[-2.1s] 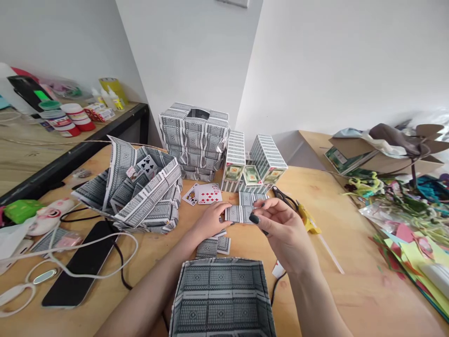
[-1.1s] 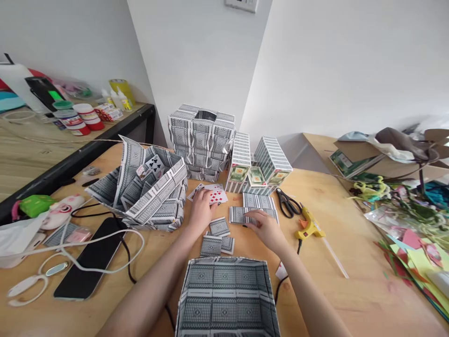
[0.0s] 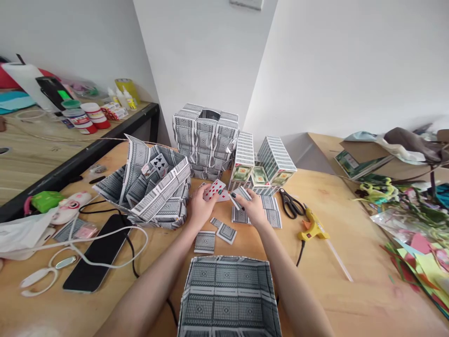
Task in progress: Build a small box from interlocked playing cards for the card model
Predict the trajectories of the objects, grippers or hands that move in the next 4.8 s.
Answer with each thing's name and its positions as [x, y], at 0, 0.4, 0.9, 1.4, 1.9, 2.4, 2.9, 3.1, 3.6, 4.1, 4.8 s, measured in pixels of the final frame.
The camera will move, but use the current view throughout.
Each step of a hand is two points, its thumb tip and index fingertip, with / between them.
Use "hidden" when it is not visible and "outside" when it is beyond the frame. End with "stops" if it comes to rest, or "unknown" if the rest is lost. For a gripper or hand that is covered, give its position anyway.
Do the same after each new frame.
ten of diamonds playing card: [215, 190] [219, 193] [221, 196] [219, 196] [223, 201] [225, 205] [228, 206] [228, 205] [230, 208] [234, 199] [232, 200]
folded card square with grey pattern: [205, 242] [205, 242] [205, 242] [205, 242] [205, 242] [205, 242] [205, 242] [205, 242] [205, 242] [205, 242] [214, 241]
left hand: [215, 195]/[210, 185] [221, 199]/[216, 185] [222, 204]/[221, 191] [221, 203]/[220, 190] [225, 209]/[226, 195] [227, 213]/[226, 197] [230, 214]/[227, 199] [231, 214]/[227, 199] [233, 216]/[229, 197] [225, 208]/[225, 201] [209, 244]/[210, 234]

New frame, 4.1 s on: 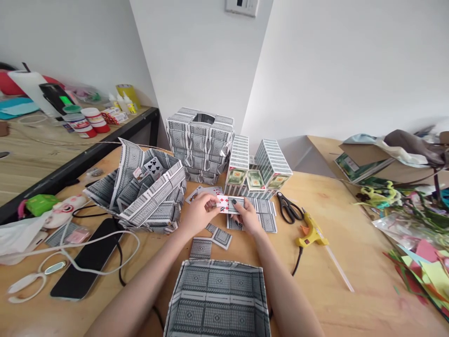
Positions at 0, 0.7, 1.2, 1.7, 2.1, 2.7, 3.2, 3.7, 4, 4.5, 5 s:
ten of diamonds playing card: [227, 204] [224, 205] [232, 195] [229, 195] [228, 194] [228, 196] [227, 196] [222, 203] [221, 208] hidden hidden
folded card square with grey pattern: [236, 205] [235, 206] [242, 200] [239, 200] [238, 199] [238, 201] [238, 200] [232, 205] [232, 208] [229, 211] [229, 206]
folded card square with grey pattern: [201, 249] [202, 248] [215, 204] [210, 198] [209, 198] [212, 205] [208, 204] [207, 204] [209, 208] [216, 211] [213, 205]
left hand: [219, 212]/[219, 205] [202, 250]/[203, 240] [209, 202]/[204, 209] [203, 197]/[199, 205] [203, 196]/[202, 201] [210, 204]/[213, 199] [209, 203]/[211, 197] [205, 201]/[207, 196] [207, 202]/[208, 200] [211, 205]/[212, 203] [217, 209]/[215, 198]
right hand: [234, 202]/[235, 203] [233, 203]/[235, 204] [240, 200]/[243, 200] [236, 205]/[240, 199] [235, 205]/[239, 199] [237, 201]/[240, 199] [237, 201]/[239, 200] [231, 206]/[232, 205] [230, 207]/[233, 206] [227, 210]/[230, 209] [231, 206]/[230, 203]

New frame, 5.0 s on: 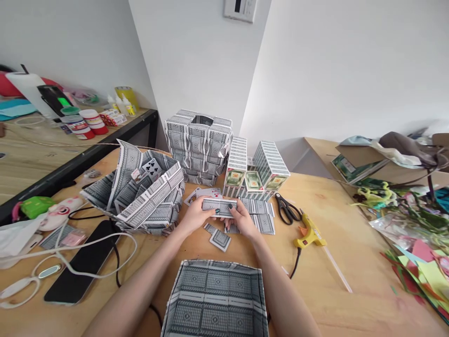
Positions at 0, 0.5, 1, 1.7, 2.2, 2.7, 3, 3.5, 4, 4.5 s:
folded card square with grey pattern: [227, 208] [227, 209] [228, 209] [229, 209] [229, 209] [266, 203] [264, 205] [264, 210] [262, 209] [266, 209]
folded card square with grey pattern: [211, 207] [211, 208] [213, 209] [213, 209] [215, 209] [246, 204] [247, 205] [250, 211] stops
left hand: [215, 211]/[213, 199] [214, 211]/[212, 201] [216, 209]/[212, 206] [213, 202]/[213, 206] [210, 204]/[209, 209] [212, 205]/[216, 210] [216, 209]/[217, 210] [236, 199]/[239, 199] [245, 213]/[243, 200] [243, 212]/[240, 197]
right hand: [230, 207]/[228, 205] [229, 207]/[227, 207] [229, 205]/[230, 208] [228, 208]/[228, 205] [228, 209]/[228, 208] [266, 203]/[268, 207] [265, 206]/[271, 213] [265, 206]/[271, 210] [261, 207]/[268, 211] [264, 210]/[263, 206]

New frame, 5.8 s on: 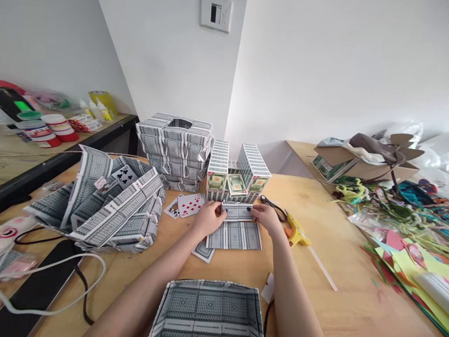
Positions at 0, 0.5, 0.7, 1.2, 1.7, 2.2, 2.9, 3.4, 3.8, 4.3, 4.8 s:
wide panel of interlocked cards: [234, 235] [234, 235] [234, 235] [234, 235] [237, 237] [238, 223] [235, 231] stops
small folded card piece: [203, 252] [203, 252] [203, 252] [203, 252] [203, 252] [203, 252] [203, 252] [203, 252] [202, 253] [145, 176] hidden
left hand: [224, 211]/[223, 212] [230, 220]/[228, 205] [229, 218]/[227, 202] [227, 216]/[226, 212] [233, 240]/[233, 218] [228, 227]/[223, 220] [224, 225]/[216, 226] [207, 221]/[204, 219] [198, 260]/[201, 244] [134, 183]/[143, 174] [119, 212]/[113, 208]
right hand: [250, 210]/[250, 210] [250, 209]/[250, 212] [251, 209]/[251, 209] [255, 216]/[259, 216] [254, 240]/[255, 229] [257, 230]/[260, 225] [257, 230]/[255, 229] [253, 218]/[260, 210] [248, 219]/[251, 215] stops

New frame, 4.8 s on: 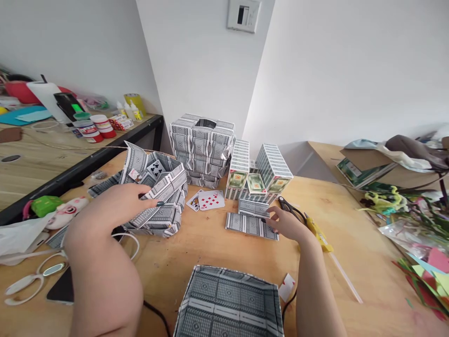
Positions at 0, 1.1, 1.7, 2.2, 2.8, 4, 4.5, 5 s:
folded card square with grey pattern: [261, 209] [261, 209] [261, 208] [265, 213] [271, 220] hidden hidden hidden
folded card square with grey pattern: [246, 206] [246, 206] [247, 205] [248, 210] [251, 217] hidden hidden hidden
wide panel of interlocked cards: [251, 226] [251, 226] [251, 226] [251, 226] [251, 226] [286, 212] [295, 219] [307, 218]
short panel of interlocked cards: [253, 213] [253, 213] [253, 212] [255, 216] [259, 223] [307, 233] [313, 238] [327, 237]
empty rectangular playing-card tray: [230, 305] [219, 255] [218, 254] [220, 255] [218, 274] stops
playing-card tray filled with card pieces: [149, 187] [149, 187] [149, 187] [149, 187] [149, 187] [195, 197] [230, 235] [229, 237]
long strip of interlocked cards: [165, 187] [165, 187] [165, 187] [165, 187] [165, 187] [198, 170] [242, 209] [241, 208]
left hand: [154, 200]/[148, 195] [209, 223]/[210, 231] [220, 229]/[215, 232] [221, 229]/[216, 235] [218, 230]/[217, 234] [178, 235]/[197, 237] [216, 253]/[220, 254] [219, 216]/[223, 219]
right hand: [267, 220]/[267, 215] [269, 222]/[267, 217] [262, 211]/[268, 211] unknown

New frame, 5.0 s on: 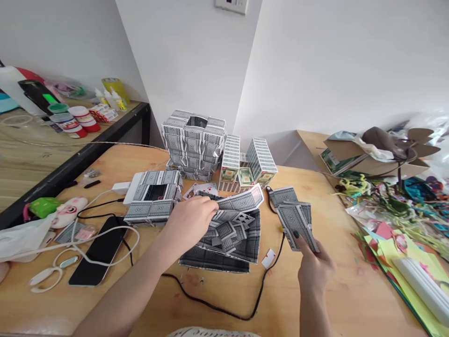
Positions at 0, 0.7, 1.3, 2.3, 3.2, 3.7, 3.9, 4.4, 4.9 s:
wide panel of interlocked cards: [286, 208] [289, 200] [295, 197] [294, 197] [287, 187] [224, 204] [232, 212] [234, 214] [236, 216]
short panel of interlocked cards: [300, 222] [305, 214] [311, 215] [311, 215] [309, 204] [245, 214] [230, 229] [231, 233] [231, 236]
long strip of interlocked cards: [232, 203] [235, 204] [238, 204] [237, 207] [179, 174] [138, 151] [139, 155] [263, 191] [291, 216]
card strip with nine of clubs and jack ends: hidden hidden hidden hidden [218, 214] [168, 188] [166, 191] [265, 221] [295, 238]
left hand: [213, 212]/[216, 214] [221, 235]/[235, 232] [214, 212]/[225, 205] [218, 217]/[226, 213] [217, 208]/[218, 212] [155, 190]/[151, 183] [153, 194]/[149, 185] [236, 225]/[241, 208] [188, 221]/[195, 191]
right hand: [299, 237]/[304, 233] [300, 231]/[304, 227] [304, 232]/[309, 229] [304, 232]/[309, 229] [301, 225]/[306, 221] [257, 227]/[258, 224] [246, 224]/[247, 203] [263, 227]/[263, 215] [302, 228]/[300, 221]

